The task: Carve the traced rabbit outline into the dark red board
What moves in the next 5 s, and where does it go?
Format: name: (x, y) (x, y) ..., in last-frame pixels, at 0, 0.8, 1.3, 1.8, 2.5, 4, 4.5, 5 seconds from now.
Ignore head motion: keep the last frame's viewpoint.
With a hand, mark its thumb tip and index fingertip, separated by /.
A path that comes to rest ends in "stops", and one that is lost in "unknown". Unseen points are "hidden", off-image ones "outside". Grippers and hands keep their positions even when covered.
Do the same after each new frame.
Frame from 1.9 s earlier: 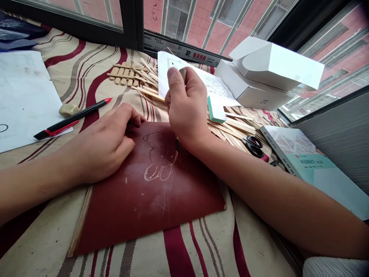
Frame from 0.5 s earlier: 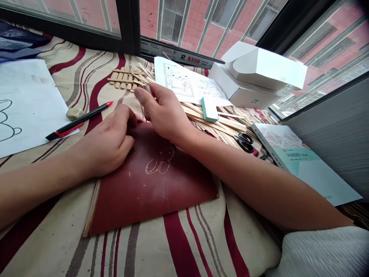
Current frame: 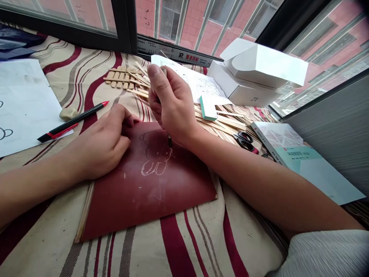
wooden-handled carving knife: (166, 108) (166, 109) (152, 110) (137, 122) (176, 111) (160, 110) (156, 110) (135, 126)
left hand: (126, 136)/(128, 128) (126, 137)/(131, 126) (126, 138)/(131, 125) (130, 133)/(137, 114) (126, 136)/(129, 128) (127, 136)/(135, 127) (128, 136)/(134, 125) (133, 135)/(139, 131)
right hand: (143, 37)/(159, 94) (133, 52)/(158, 95) (108, 79)/(137, 101) (103, 94)/(127, 120) (159, 43)/(169, 94) (121, 70)/(144, 105) (122, 84)/(140, 101) (95, 102)/(131, 123)

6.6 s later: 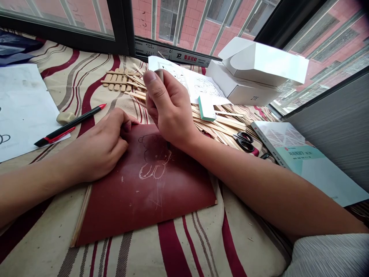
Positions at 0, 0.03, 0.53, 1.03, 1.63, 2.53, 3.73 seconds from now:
wooden-handled carving knife: (163, 110) (162, 110) (136, 120) (130, 125) (195, 76) (200, 162) (194, 152)
left hand: (124, 138)/(127, 132) (124, 138)/(127, 132) (127, 138)/(134, 121) (130, 138)/(136, 130) (125, 138)/(128, 132) (137, 158)/(136, 152) (136, 152)/(121, 130)
right hand: (136, 48)/(156, 99) (133, 49)/(155, 99) (84, 93)/(128, 114) (81, 114)/(118, 125) outside/(184, 66) (208, 167)/(196, 160) (202, 162)/(185, 160)

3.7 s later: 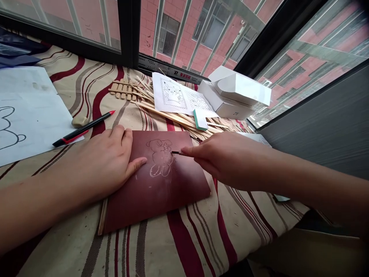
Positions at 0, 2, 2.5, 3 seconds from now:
wooden-handled carving knife: (193, 155) hidden (189, 143) (189, 142)

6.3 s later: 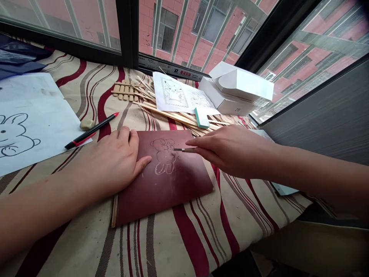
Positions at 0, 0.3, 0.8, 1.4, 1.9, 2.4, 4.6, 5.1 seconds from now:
wooden-handled carving knife: (197, 150) (199, 151) (196, 150) (188, 139) (190, 138) (193, 141) hidden hidden
left hand: (146, 153)/(131, 139) (147, 155)/(131, 135) (145, 153)/(131, 132) (142, 167)/(119, 166) (143, 165)/(120, 168) (139, 168)/(117, 168) (134, 165)/(114, 167) (136, 164)/(114, 168)
right hand: (192, 150)/(187, 148) (198, 151)/(185, 151) (195, 151)/(184, 153) (197, 132)/(185, 142) (196, 134)/(195, 142) (190, 142)/(181, 148) unknown

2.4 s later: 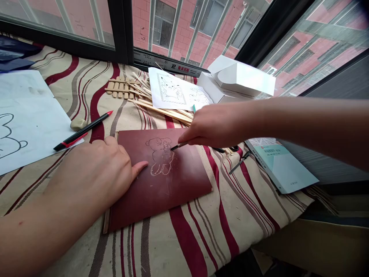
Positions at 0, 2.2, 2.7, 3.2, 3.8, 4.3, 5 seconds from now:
wooden-handled carving knife: (191, 140) hidden hidden (185, 148) (176, 135) (186, 139) (194, 151)
left hand: (135, 168)/(113, 169) (130, 166)/(109, 168) (132, 165)/(109, 169) (137, 164)/(110, 166) (136, 167)/(112, 161) (139, 163)/(114, 165) (140, 164)/(113, 167)

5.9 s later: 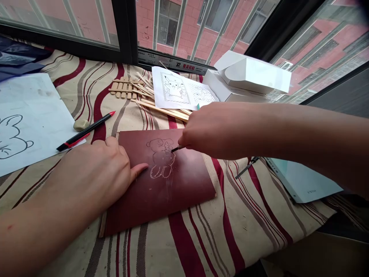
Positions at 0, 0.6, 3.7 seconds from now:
right hand: (197, 141)/(190, 149) (207, 136)/(202, 149) unknown

